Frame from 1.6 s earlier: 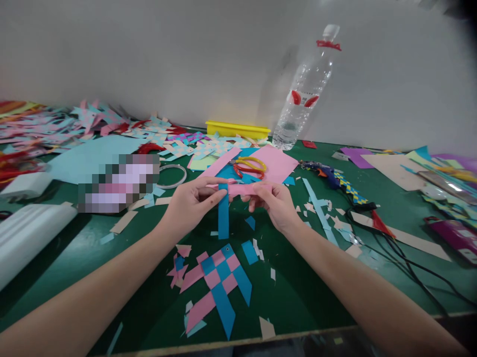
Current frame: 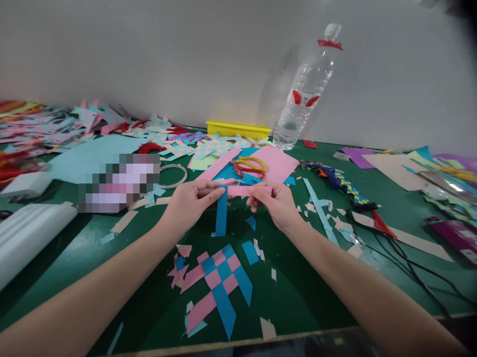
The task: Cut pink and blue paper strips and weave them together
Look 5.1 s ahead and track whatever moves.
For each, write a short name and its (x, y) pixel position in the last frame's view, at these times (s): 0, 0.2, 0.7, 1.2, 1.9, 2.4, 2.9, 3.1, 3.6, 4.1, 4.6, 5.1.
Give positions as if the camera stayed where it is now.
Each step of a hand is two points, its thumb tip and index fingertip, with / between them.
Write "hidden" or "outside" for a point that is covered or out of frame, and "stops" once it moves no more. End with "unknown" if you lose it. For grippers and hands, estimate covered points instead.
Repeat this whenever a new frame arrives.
folded pink paper strip: (238, 190) (240, 187) (238, 180) (239, 180) (228, 173) (230, 177) (234, 182) (236, 185) (235, 193) stops
folded blue paper strip: (221, 212) (220, 209) (217, 206) (213, 204) hidden hidden hidden hidden hidden hidden hidden hidden
folded blue paper strip: hidden hidden (253, 189) (269, 186) (254, 175) (251, 180) (240, 185) (239, 187) (234, 194) (231, 197) (241, 192) (239, 194)
left hand: (226, 189)/(225, 188) (224, 186)/(223, 185) (217, 182)/(215, 181) (215, 180)/(214, 178) (208, 176)/(210, 177) (210, 184)/(213, 184) (216, 188)/(217, 187) (220, 193)/(222, 192) (225, 200)/(228, 200) (228, 204)/(234, 204) (221, 194)/(225, 193) (226, 199)/(229, 199)
right hand: (250, 188)/(249, 195) (257, 183)/(255, 191) (264, 181)/(262, 180) (262, 185)/(260, 184) (269, 178)/(265, 176) (262, 185)/(256, 185) (258, 190)/(252, 188) (255, 192)/(251, 190) (250, 199)/(240, 190) (247, 204)/(238, 196) (252, 199)/(249, 187) (249, 201)/(242, 195)

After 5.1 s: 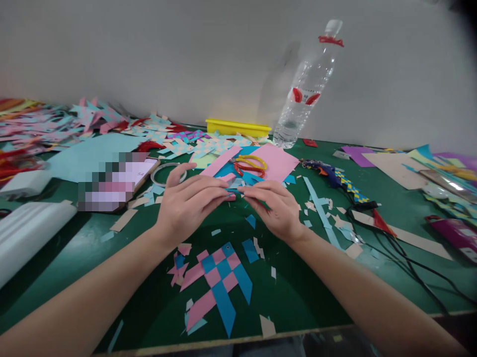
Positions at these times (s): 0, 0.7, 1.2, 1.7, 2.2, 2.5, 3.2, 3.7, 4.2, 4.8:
folded pink paper strip: (236, 190) (238, 190) (237, 192) (249, 189) (247, 181) (253, 186) (252, 187) stops
folded blue paper strip: hidden hidden hidden hidden (227, 208) (232, 211) (230, 217) (231, 216) (231, 215) (227, 218)
folded blue paper strip: (238, 192) (238, 192) (237, 194) (231, 197) (238, 207) (243, 210) (241, 216) (243, 218) (243, 218) (239, 219)
left hand: (226, 197)/(229, 197) (226, 196)/(228, 197) (230, 199)/(232, 200) (222, 192)/(224, 193) (225, 184)/(222, 188) (231, 189)/(228, 193) (233, 192)/(230, 200) stops
right hand: (249, 199)/(242, 193) (246, 201)/(243, 186) (248, 201)/(240, 196) (247, 200)/(254, 173) (238, 196)/(236, 189) (242, 192)/(238, 195) (238, 199)/(233, 199) (239, 199)/(234, 198) (242, 194)/(240, 200) (240, 197)/(240, 203)

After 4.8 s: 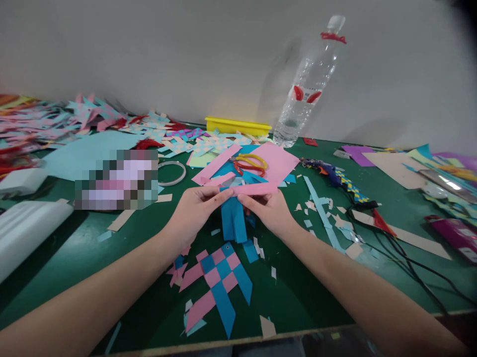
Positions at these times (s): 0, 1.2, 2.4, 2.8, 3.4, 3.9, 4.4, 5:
folded pink paper strip: (253, 189) (227, 165) (237, 174) (227, 169) (226, 178) stops
folded blue paper strip: (227, 218) (207, 202) (202, 194) hidden hidden hidden hidden hidden
folded blue paper strip: (239, 219) (219, 199) (214, 194) hidden hidden hidden hidden hidden
folded blue paper strip: hidden (256, 179) (262, 161) (249, 174) (238, 194) (243, 196) (239, 205) (241, 197)
left hand: (234, 191)/(233, 201) (208, 171)/(204, 179) (212, 176)/(213, 178) (204, 175)/(208, 172) (207, 183)/(212, 176) (209, 183)/(215, 182) stops
right hand: (240, 196)/(240, 202) (263, 183)/(259, 176) (271, 172)/(270, 167) (262, 189)/(253, 183) (251, 205)/(243, 207) (256, 205)/(247, 208) (248, 215)/(245, 218) (243, 221)/(244, 225)

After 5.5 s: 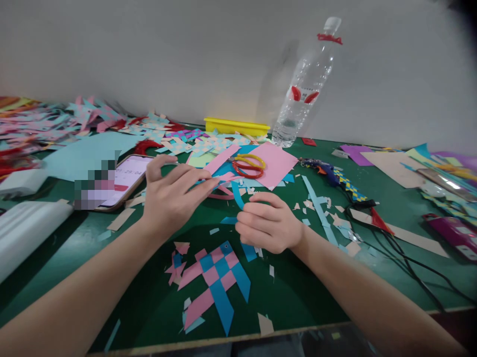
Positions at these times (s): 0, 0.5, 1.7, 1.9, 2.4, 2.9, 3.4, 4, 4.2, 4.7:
folded blue paper strip: (238, 198) (236, 200) (241, 201) (241, 201) (237, 202) (248, 166) (262, 160) (256, 163) (254, 163) (249, 173)
left hand: (210, 185)/(217, 187) (216, 187)/(221, 189) (213, 186)/(219, 186) (211, 185)/(219, 186) (206, 182)/(215, 178) (205, 178)/(210, 175) (206, 180)/(211, 177) stops
right hand: (238, 228)/(240, 228) (239, 224)/(243, 229) (237, 233)/(242, 235) (237, 233)/(241, 235) (252, 207)/(245, 207) (261, 183)/(265, 171) (257, 182)/(255, 182) (258, 183)/(264, 167) (255, 185)/(260, 164) (253, 184)/(256, 174)

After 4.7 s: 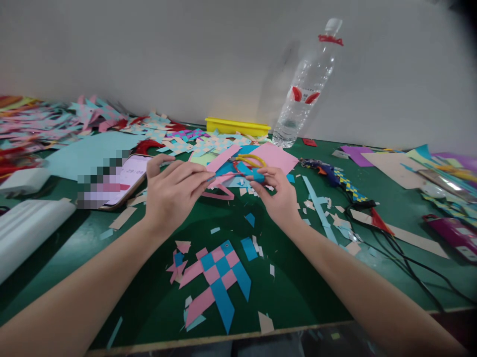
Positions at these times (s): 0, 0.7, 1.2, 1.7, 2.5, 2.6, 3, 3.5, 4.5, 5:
folded blue paper strip: (250, 173) (258, 157) (260, 159) (256, 185) (254, 193) (255, 198) (260, 204) (261, 197) (260, 202) (260, 201)
right hand: (254, 184)/(257, 174) (269, 178)/(259, 165) (264, 180)/(254, 170) (264, 182)/(258, 177) (258, 192)/(250, 190) (258, 195)/(250, 191) (268, 186)/(266, 183) (272, 181)/(270, 178) (268, 186)/(263, 186) (267, 186)/(261, 186)

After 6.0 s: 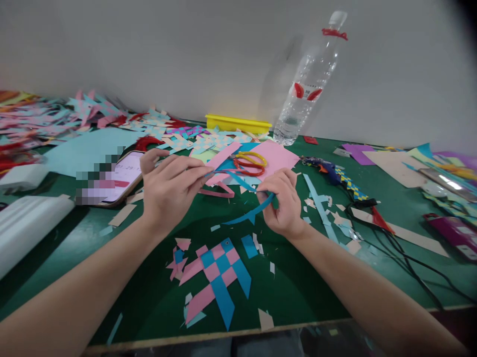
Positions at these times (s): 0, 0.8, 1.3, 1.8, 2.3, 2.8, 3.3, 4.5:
folded pink paper strip: (226, 172) (237, 185) (236, 186) (240, 181) (230, 149) (228, 175) (229, 179) (232, 180)
folded blue paper strip: hidden hidden hidden hidden (210, 193) (216, 202) (216, 204) (220, 207)
folded blue paper strip: hidden hidden hidden hidden (224, 186) (228, 202) (227, 203) (231, 206)
folded blue paper strip: (255, 210) (253, 206) (256, 218) (249, 202) (211, 173) (242, 188) (246, 195) (246, 198)
left hand: (208, 176)/(214, 173) (222, 190)/(226, 187) (226, 198)/(230, 196) (219, 186)/(223, 183) (202, 164)/(204, 171) (221, 176)/(217, 189) (222, 178)/(223, 184) (225, 181)/(225, 190)
right hand: (263, 194)/(258, 196) (258, 192)/(252, 190) (255, 197)/(236, 180) (256, 196)/(253, 164) (255, 187)/(261, 153) (238, 193)/(239, 196) (242, 190)/(241, 191) (242, 189)/(238, 191)

